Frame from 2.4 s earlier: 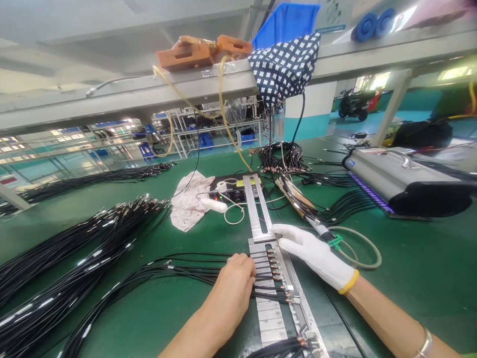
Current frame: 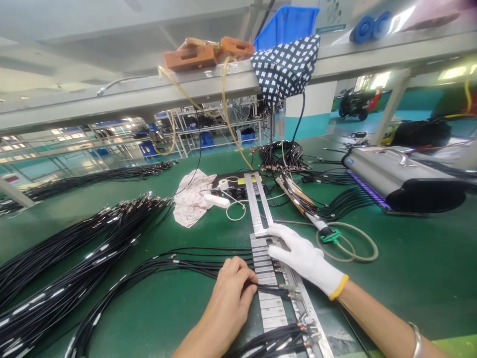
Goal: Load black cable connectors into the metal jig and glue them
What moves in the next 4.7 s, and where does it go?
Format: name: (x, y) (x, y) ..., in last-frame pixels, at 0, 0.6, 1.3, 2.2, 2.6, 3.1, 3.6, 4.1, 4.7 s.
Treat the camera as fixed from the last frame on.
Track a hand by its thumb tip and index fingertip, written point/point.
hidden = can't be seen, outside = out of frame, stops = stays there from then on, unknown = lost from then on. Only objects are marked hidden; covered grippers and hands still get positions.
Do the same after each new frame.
black cable with metal connector: (261, 285) (257, 291) (255, 285) (254, 274) (254, 274) (253, 273) (254, 282) (254, 281) (257, 278)
black cable with metal connector: hidden hidden hidden hidden hidden hidden hidden (258, 298) (259, 287)
left hand: (250, 286)/(257, 290) (244, 293)/(251, 298) (249, 280)/(246, 288) (247, 270)/(245, 284) (246, 268)/(245, 281) (244, 266)/(244, 274) (243, 274)/(243, 289) (239, 281)/(248, 292) (237, 280)/(248, 291)
right hand: (273, 247)/(266, 232) (275, 244)/(268, 233) (276, 243)/(269, 233) (278, 242)/(268, 232) (278, 243)/(270, 233) (277, 244)/(269, 236) (279, 236)/(271, 232) (278, 237)/(270, 233) (275, 257)/(265, 239)

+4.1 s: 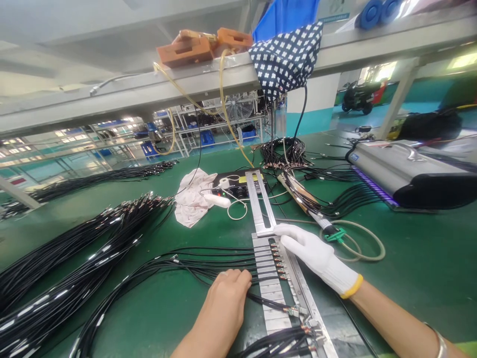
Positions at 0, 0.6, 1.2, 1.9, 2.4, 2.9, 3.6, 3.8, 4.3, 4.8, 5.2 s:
black cable with metal connector: (256, 281) (260, 280) (264, 280) (269, 286) (263, 280) (263, 280) (263, 280) (263, 280) (263, 280) hidden hidden
black cable with metal connector: (261, 299) (261, 287) (263, 288) (268, 303) (263, 281) (267, 297) (266, 287) stops
left hand: (241, 281)/(250, 293) (239, 280)/(250, 292) (244, 281)/(263, 281) (256, 285)/(264, 289) (250, 277)/(258, 284) (258, 289)/(263, 300) (254, 284)/(262, 298) (257, 284)/(263, 298) (256, 286)/(261, 296) (256, 281)/(260, 290) (259, 283)/(265, 295)
right hand: (281, 237)/(272, 233) (278, 257)/(266, 239) (272, 272)/(261, 242) (276, 257)/(264, 237) (285, 253)/(270, 234) (286, 264)/(271, 239) (288, 278)/(272, 246) (287, 279)/(271, 248) (284, 261)/(271, 243) stops

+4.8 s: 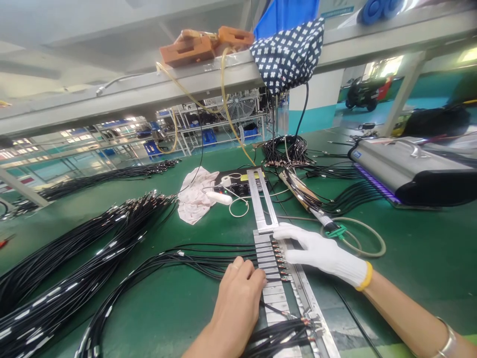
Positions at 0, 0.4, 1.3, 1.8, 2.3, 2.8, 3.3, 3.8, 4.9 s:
black cable with metal connector: (271, 307) (271, 307) (271, 307) (269, 303) (264, 284) (266, 285) (267, 298) (269, 290) (272, 286)
left hand: (258, 276)/(261, 285) (260, 277)/(266, 289) (259, 296)/(270, 288) (254, 296)/(267, 296) (253, 285)/(259, 297) (255, 286)/(260, 296) (256, 292)/(263, 305) (253, 289)/(261, 298) (256, 287)/(269, 297)
right hand: (284, 257)/(270, 240) (285, 260)/(270, 240) (280, 271)/(267, 246) (281, 250)/(270, 234) (283, 246)/(274, 236) (284, 253)/(274, 241) (284, 249)/(275, 242) (284, 250)/(275, 241) (283, 254)/(274, 243)

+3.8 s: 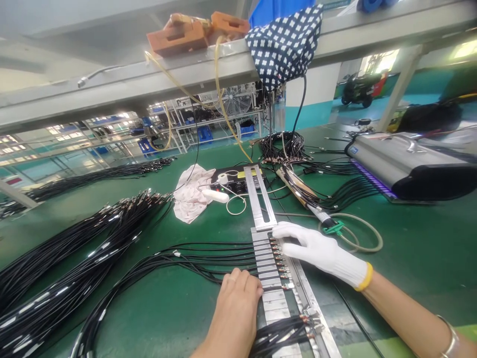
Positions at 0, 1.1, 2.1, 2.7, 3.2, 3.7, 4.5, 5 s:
black cable with metal connector: hidden hidden hidden hidden outside (265, 302) (266, 294) (266, 294)
left hand: (251, 287)/(259, 296) (254, 285)/(267, 295) (263, 290)/(268, 298) (265, 331)/(272, 306) outside (256, 295)/(253, 314) (252, 290)/(255, 311) (255, 290)/(259, 309)
right hand: (282, 247)/(273, 239) (281, 251)/(272, 241) (283, 277)/(268, 249) (281, 281)/(266, 247) (279, 261)/(271, 245) (282, 252)/(274, 241) (283, 257)/(274, 246) (283, 258)/(274, 247)

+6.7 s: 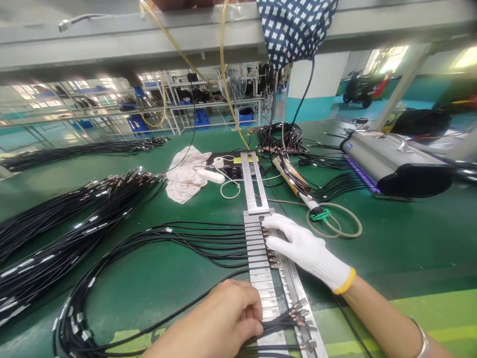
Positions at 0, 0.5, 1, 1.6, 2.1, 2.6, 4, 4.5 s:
black cable with metal connector: (266, 323) (253, 273) (251, 272) (253, 274) stops
black cable with metal connector: hidden hidden hidden hidden hidden (266, 324) (263, 281) (262, 281)
left hand: (254, 321)/(255, 325) (243, 272)/(247, 283) (237, 270)/(241, 282) (243, 272)/(250, 285) (247, 301)/(254, 289) (251, 331)/(252, 334) (242, 292)/(253, 297) (240, 286)/(253, 291)
right hand: (269, 239)/(262, 229) (272, 237)/(264, 228) (272, 238)/(264, 228) (273, 264)/(262, 239) (271, 269)/(258, 234) (269, 243)/(262, 227) (270, 238)/(262, 226) (272, 269)/(259, 240)

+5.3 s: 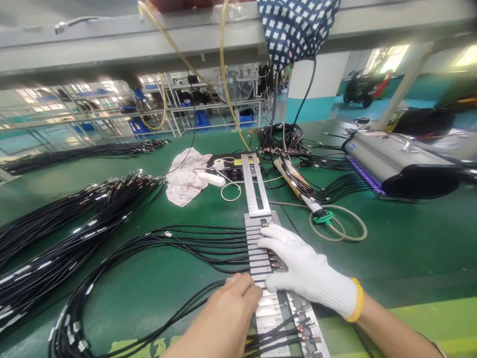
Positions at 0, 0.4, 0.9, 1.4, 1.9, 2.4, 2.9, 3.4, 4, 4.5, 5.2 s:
black cable with metal connector: hidden (271, 329) (263, 341) (260, 306) (261, 315) (258, 303) (254, 293) (254, 296) (257, 297) (260, 296) (264, 295)
left hand: (249, 314)/(264, 314) (255, 333)/(264, 337) (243, 338)/(253, 349) (247, 305)/(250, 318) (248, 307)/(246, 328) (243, 300)/(243, 314) (239, 289)/(239, 312) (236, 291)/(240, 310) (240, 299)/(245, 313) (250, 292)/(247, 313) (249, 290)/(244, 305)
right hand: (269, 270)/(258, 241) (272, 248)/(264, 232) (273, 247)/(264, 234) (273, 248)/(264, 234) (273, 249)/(264, 234) (274, 250)/(264, 235) (274, 251)/(264, 236) (274, 251)/(264, 236) (277, 264)/(264, 239) (277, 288)/(260, 252) (270, 275)/(258, 239)

